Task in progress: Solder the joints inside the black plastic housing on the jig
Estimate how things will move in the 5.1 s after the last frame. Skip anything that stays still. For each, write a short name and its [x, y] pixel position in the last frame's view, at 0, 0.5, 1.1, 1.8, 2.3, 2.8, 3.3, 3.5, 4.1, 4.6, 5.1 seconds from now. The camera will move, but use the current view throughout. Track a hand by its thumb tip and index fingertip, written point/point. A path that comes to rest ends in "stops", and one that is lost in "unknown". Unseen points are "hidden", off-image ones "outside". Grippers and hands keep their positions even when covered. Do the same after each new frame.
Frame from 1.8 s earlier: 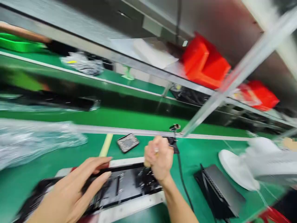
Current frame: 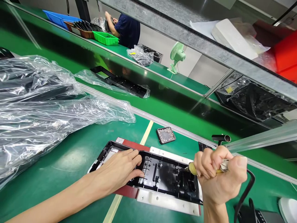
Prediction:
left hand: [142, 172]/[135, 169] [142, 173]/[135, 169] [142, 173]/[135, 170] [141, 173]/[135, 170] [142, 173]/[135, 169] [142, 172]/[135, 169] [141, 173]/[135, 169] [141, 172]/[135, 169] [141, 172]/[135, 169] [142, 172]/[143, 163] [142, 171]/[152, 161]
right hand: [242, 153]/[218, 170] [241, 152]/[216, 169] [238, 151]/[215, 170] [239, 152]/[215, 170] [238, 151]/[214, 169] [234, 151]/[215, 169] [239, 151]/[215, 169] [237, 150]/[214, 168] [238, 150]/[215, 169] stops

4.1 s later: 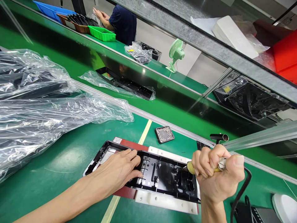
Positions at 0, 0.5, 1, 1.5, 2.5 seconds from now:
yellow-handled soldering iron: [201, 167] [201, 166] [201, 166] [201, 166] [204, 180]
left hand: [140, 172]/[133, 169] [140, 172]/[142, 162] [141, 171]/[151, 161] [140, 171]/[148, 165] [141, 171]/[151, 164]
right hand: [239, 150]/[215, 169] [239, 151]/[215, 169] [240, 152]/[216, 169] [238, 150]/[215, 168] [258, 165]/[233, 192]

